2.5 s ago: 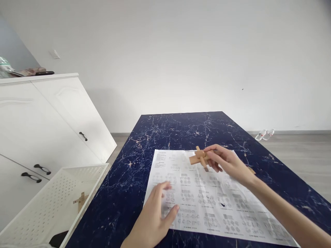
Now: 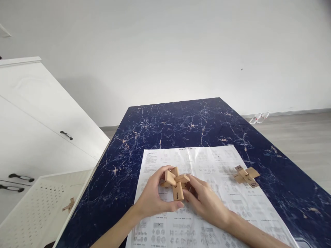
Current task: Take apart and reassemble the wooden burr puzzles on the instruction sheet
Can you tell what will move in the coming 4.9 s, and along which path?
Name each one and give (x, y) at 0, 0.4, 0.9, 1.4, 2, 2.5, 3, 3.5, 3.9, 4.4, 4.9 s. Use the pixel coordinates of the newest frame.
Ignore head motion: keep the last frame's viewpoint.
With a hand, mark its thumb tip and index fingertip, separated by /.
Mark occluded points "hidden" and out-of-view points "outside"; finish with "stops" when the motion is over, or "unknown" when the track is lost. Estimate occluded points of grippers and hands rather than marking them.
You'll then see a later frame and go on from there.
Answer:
flat slotted wooden puzzle piece: (183, 179) (183, 180) (177, 191) (184, 184) (184, 182) (185, 180) (184, 171) (182, 170) (182, 171) (184, 174) (184, 174)
flat notched wooden puzzle piece: (177, 187) (178, 188) (171, 195) (176, 191) (175, 190) (176, 191) (173, 185) (169, 179) (173, 183) (177, 187) (179, 186)
flat slotted wooden puzzle piece: (171, 179) (172, 180) (164, 195) (170, 183) (170, 182) (172, 181) (170, 178) (167, 172) (171, 176) (176, 180) (179, 186)
left hand: (183, 206)/(175, 169) (185, 209)/(176, 170) (184, 212)/(173, 168) (189, 216)/(172, 165) (186, 208)/(180, 172) (189, 216)/(180, 173) (184, 201)/(175, 166) (181, 190)/(168, 162) (186, 197)/(173, 165) (187, 201)/(175, 167) (182, 193)/(179, 173)
right hand: (182, 189)/(182, 192) (183, 190)/(181, 193) (177, 203)/(177, 207) (179, 195)/(179, 199) (180, 193)/(181, 199) (181, 190)/(182, 196) (187, 182)/(182, 177) (186, 178)/(189, 181) (187, 179)/(187, 177) (180, 195)/(178, 198) (181, 194)/(185, 201)

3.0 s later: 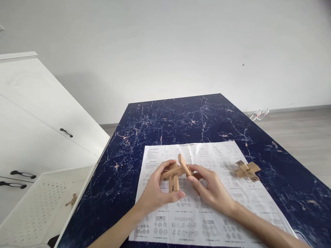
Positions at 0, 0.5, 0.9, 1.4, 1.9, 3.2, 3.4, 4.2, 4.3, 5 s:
flat notched wooden puzzle piece: (174, 180) (170, 174) (174, 177) (178, 181) (180, 180) (184, 187) (184, 187) (180, 183) (182, 171) (190, 157)
flat slotted wooden puzzle piece: (171, 172) (168, 167) (172, 170) (177, 174) (180, 180) (173, 177) (173, 177) (166, 168) (160, 158) (184, 188)
left hand: (185, 195)/(176, 161) (182, 184)/(169, 157) (187, 191)/(174, 160) (188, 195)/(176, 162) (184, 187)/(180, 168) (179, 175)/(180, 180) (177, 174)/(181, 179) (168, 167)/(174, 172) (162, 162)/(167, 169) (184, 189)/(180, 193)
right hand: (188, 176)/(183, 172) (187, 173)/(190, 176) (187, 173)/(187, 172) (181, 189)/(179, 192) (182, 188)/(186, 195) (182, 191)/(195, 200) (183, 191)/(195, 200) (186, 191)/(173, 187) (189, 180)/(178, 169) (197, 160)/(193, 162)

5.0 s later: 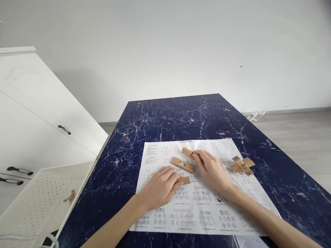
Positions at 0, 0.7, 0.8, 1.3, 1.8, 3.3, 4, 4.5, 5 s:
flat slotted wooden puzzle piece: (183, 165) (183, 165) (183, 165) (184, 166) (181, 170) hidden (152, 157) (155, 161) (155, 161)
flat notched wooden puzzle piece: (189, 153) (186, 161) (186, 161) (186, 162) (184, 166) hidden (152, 147) stops
flat slotted wooden puzzle piece: (182, 181) (182, 186) (182, 185) (183, 187) (180, 186) hidden (151, 164) (154, 165) (154, 165)
left hand: (182, 182)/(178, 187) (184, 181)/(178, 179) (183, 180)/(177, 179) (181, 180)/(181, 176) (182, 180)/(175, 164) unknown
right hand: (195, 155)/(192, 158) (194, 158)/(189, 161) (194, 158)/(189, 160) (194, 158)/(188, 160) (193, 159)/(186, 159) (194, 157)/(191, 154) (200, 157)/(197, 153) (263, 178)/(262, 168) (254, 173)/(257, 160)

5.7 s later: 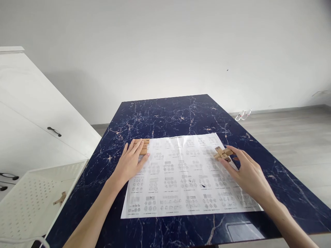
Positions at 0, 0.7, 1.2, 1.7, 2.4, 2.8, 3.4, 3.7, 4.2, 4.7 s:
pale notched wooden puzzle block: (223, 154) (163, 165) (165, 162) (165, 162) (169, 169) (168, 169) (168, 168) (170, 169) (169, 167) (163, 160)
pale notched wooden puzzle block: (223, 154) (165, 166) (165, 164) (167, 166) (170, 177) (169, 177) (169, 174) (171, 175) (170, 174) (165, 162)
pale notched wooden puzzle block: (224, 153) (168, 165) (166, 161) (168, 162) (172, 171) (170, 171) (170, 168) (171, 169) (170, 167) (164, 162)
left hand: (149, 155)/(145, 140) (161, 172)/(173, 164) (170, 173)/(168, 153) (172, 172)/(166, 154) (176, 190)/(172, 160) (175, 190)/(171, 160) (175, 181)/(168, 157) (176, 183)/(170, 157) (174, 182)/(169, 157) (167, 164)/(171, 165)
right hand: (222, 158)/(226, 147) (167, 177)/(163, 154) (170, 166)/(170, 166) (172, 167)/(174, 172) (170, 182)/(171, 188) (167, 181)/(171, 186) (170, 171)/(167, 171) (172, 170)/(169, 171) (171, 170)/(172, 175) (168, 170)/(174, 178)

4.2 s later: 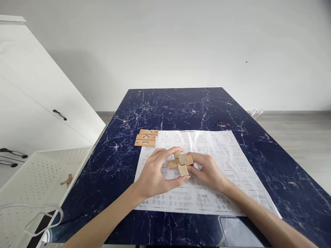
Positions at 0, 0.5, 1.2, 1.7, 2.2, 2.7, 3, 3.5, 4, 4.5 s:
pale notched wooden puzzle block: (182, 161) (175, 153) (183, 153) (176, 158) (176, 159) (177, 160) (174, 155) (173, 155) (172, 154) (171, 153)
pale notched wooden puzzle block: (183, 168) (178, 155) (184, 156) (179, 162) (178, 164) (179, 165) (179, 164) (178, 167) (176, 165) (175, 164)
pale notched wooden puzzle block: (183, 161) (177, 155) (181, 153) (175, 161) (177, 160) (178, 162) (181, 158) stops
left hand: (187, 177)/(183, 150) (181, 157)/(184, 159) (174, 150)/(182, 162) (187, 171)/(181, 150) (185, 169)/(181, 152) (185, 171)/(181, 153) (185, 170)/(179, 149) (181, 172)/(178, 150) (181, 170)/(178, 151) (180, 168)/(176, 149)
right hand: (183, 164)/(183, 170) (180, 164)/(185, 172) (187, 148)/(181, 155) (179, 158)/(175, 158) (176, 160)/(175, 157) (178, 162)/(174, 159) (189, 156)/(174, 166) (183, 165)/(188, 173) (182, 164)/(186, 173) (181, 162)/(186, 170)

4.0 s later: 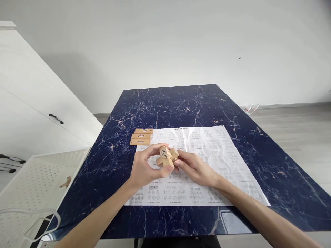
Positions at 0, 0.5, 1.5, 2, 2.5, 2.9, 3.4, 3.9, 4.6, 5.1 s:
pale notched wooden puzzle block: (163, 152) (163, 151) (161, 161) (161, 165) (162, 155) (163, 155) (156, 147) (141, 155) (140, 156) (139, 157)
pale notched wooden puzzle block: (168, 162) (167, 161) (168, 166) (168, 168) (166, 161) (166, 162) (172, 146) (172, 144) (170, 151) (156, 169)
pale notched wooden puzzle block: (171, 156) (171, 154) (172, 159) (171, 161) (171, 154) (170, 157) (174, 152) (174, 150) (173, 158) (163, 171)
left hand: (172, 166)/(169, 148) (171, 164)/(167, 146) (165, 149)/(165, 159) (166, 152)/(163, 161) (179, 168)/(170, 152) (173, 163)/(167, 156) (166, 150)/(158, 138) (149, 152)/(135, 148) (154, 162)/(148, 163) (161, 180)/(155, 197)
right hand: (173, 160)/(177, 169) (173, 159)/(178, 166) (170, 165)/(174, 173) (169, 167)/(174, 175) (171, 159)/(177, 168) (170, 163)/(180, 169) (178, 149)/(183, 164) (177, 147)/(183, 161) (176, 154)/(183, 169) (162, 180)/(174, 187)

